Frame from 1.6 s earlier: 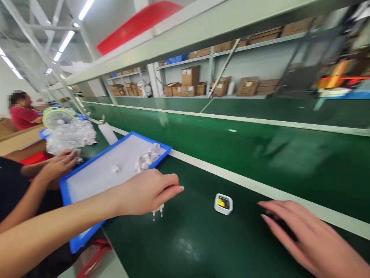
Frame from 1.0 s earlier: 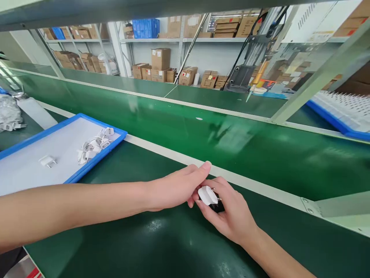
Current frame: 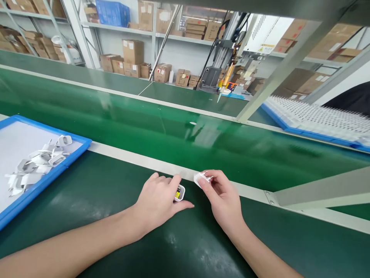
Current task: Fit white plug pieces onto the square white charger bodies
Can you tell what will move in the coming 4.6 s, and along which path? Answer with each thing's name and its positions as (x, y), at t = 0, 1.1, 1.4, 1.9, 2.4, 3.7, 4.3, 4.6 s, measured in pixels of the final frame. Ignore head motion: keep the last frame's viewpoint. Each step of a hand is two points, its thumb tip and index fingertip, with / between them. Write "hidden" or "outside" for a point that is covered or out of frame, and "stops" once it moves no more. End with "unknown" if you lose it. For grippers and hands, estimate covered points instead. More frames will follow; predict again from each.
square white charger body: (180, 193) (178, 203) (179, 202) (178, 203) (180, 203) (181, 193) (180, 206) (181, 208)
white two-pin plug piece: (202, 179) (185, 198) (185, 197) (185, 198) (186, 198) (188, 188) (186, 204) (190, 208)
left hand: (190, 203)/(177, 189) (194, 219)/(174, 201) (193, 219)/(174, 201) (192, 215)/(175, 201) (194, 220)/(176, 203) (194, 206)/(176, 194) (195, 216)/(190, 206) (194, 218)/(190, 207)
right hand: (199, 176)/(200, 178) (185, 200)/(184, 199) (187, 198)/(185, 199) (185, 199)/(183, 201) (186, 199)/(185, 202) (185, 188)/(187, 190) (190, 208)/(190, 211) (195, 208)/(193, 213)

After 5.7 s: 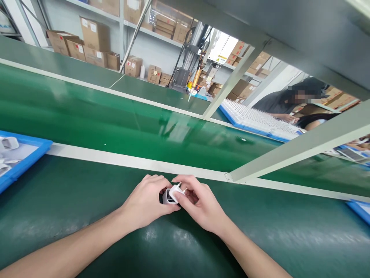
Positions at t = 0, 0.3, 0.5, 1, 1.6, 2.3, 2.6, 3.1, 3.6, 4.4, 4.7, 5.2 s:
square white charger body: (166, 197) (170, 197) (165, 197) (167, 199) (167, 198) (169, 202) (169, 203) (169, 200) (170, 201) (169, 203) stops
white two-pin plug piece: (176, 192) (179, 189) (174, 193) (174, 196) (174, 197) (174, 197) (178, 201) (178, 198) (178, 198) (177, 197) stops
left hand: (177, 205)/(170, 196) (178, 206)/(169, 197) (177, 207)/(170, 196) (177, 209)/(169, 199) (178, 208)/(172, 199) (180, 210)/(176, 204) (176, 210)/(181, 205) (175, 204)/(182, 203) (177, 206)/(182, 200) (175, 208)/(174, 203) (176, 209)/(173, 204) (179, 212)/(177, 203)
right hand: (175, 190)/(174, 185) (176, 195)/(175, 186) (174, 194)/(179, 198) (177, 195)/(183, 204) (179, 197)/(184, 209) (173, 199)/(182, 205) (176, 203)/(184, 210) (178, 202)/(179, 196) (179, 200)/(178, 196) (178, 200)/(174, 194) (174, 201)/(173, 200) (178, 201)/(175, 198)

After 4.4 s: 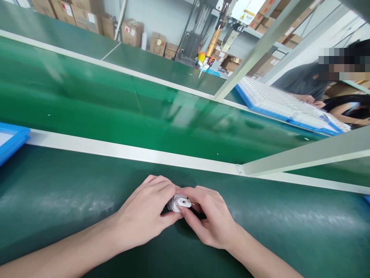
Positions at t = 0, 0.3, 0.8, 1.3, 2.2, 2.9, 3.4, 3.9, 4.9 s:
white two-pin plug piece: (183, 202) (183, 204) (182, 205) (202, 184) (203, 197) (191, 203) (183, 205) (182, 206) (182, 191)
left hand: (181, 210)/(179, 205) (182, 212)/(178, 206) (185, 215)/(183, 204) (180, 211)/(181, 204) (181, 213)/(184, 213) (179, 214)/(177, 195) (181, 214)/(178, 198) (180, 213)/(180, 199) (190, 214)/(178, 173)
right hand: (185, 205)/(180, 199) (179, 206)/(179, 204) (184, 208)/(181, 205) (209, 186)/(199, 179) (209, 192)/(197, 193) (189, 203)/(189, 199) (183, 208)/(184, 208) (183, 208)/(183, 213) (176, 221)/(175, 204)

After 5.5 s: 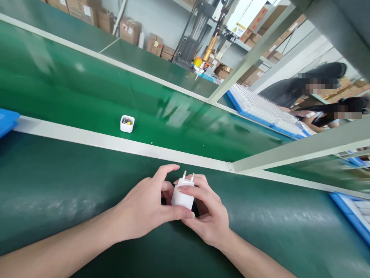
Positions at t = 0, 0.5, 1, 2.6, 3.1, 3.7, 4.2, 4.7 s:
square white charger body: (127, 124) (127, 124) (127, 124) hidden (139, 189) (143, 202) (147, 199) (175, 171)
white two-pin plug piece: hidden hidden hidden hidden outside (94, 129) (173, 165) (184, 157)
left hand: (192, 213)/(179, 168) (192, 216)/(182, 172) (191, 210)/(180, 168) (146, 210)/(150, 171) outside (99, 134)/(84, 130) (162, 207)/(154, 174) (175, 176)/(171, 167)

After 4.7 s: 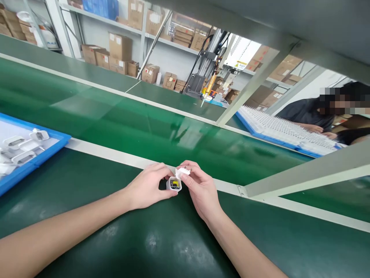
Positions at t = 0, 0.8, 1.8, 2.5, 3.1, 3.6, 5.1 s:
square white charger body: (174, 185) (170, 186) (173, 183) (225, 206) (325, 255) hidden (315, 239)
white two-pin plug piece: (183, 172) (176, 181) (175, 168) (230, 191) (350, 260) hidden hidden
left hand: (176, 191)/(173, 183) (174, 192)/(171, 185) (176, 181)/(175, 182) (173, 174)/(170, 186) (170, 179)/(165, 190) (168, 177)/(166, 176) unknown
right hand: (180, 174)/(179, 172) (173, 181)/(174, 180) (170, 186)/(168, 173) (227, 210)/(228, 194) (333, 267)/(340, 257) (147, 197)/(136, 188) (161, 190)/(156, 182)

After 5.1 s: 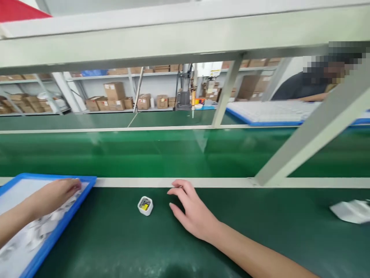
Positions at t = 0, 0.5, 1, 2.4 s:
square white charger body: (145, 205) (145, 205) (147, 206) (182, 209)
white two-pin plug piece: hidden (157, 199) (181, 204) (183, 199)
right hand: (175, 202)/(169, 195) (169, 212)/(163, 192) (174, 204)/(177, 201) (181, 198)/(187, 203)

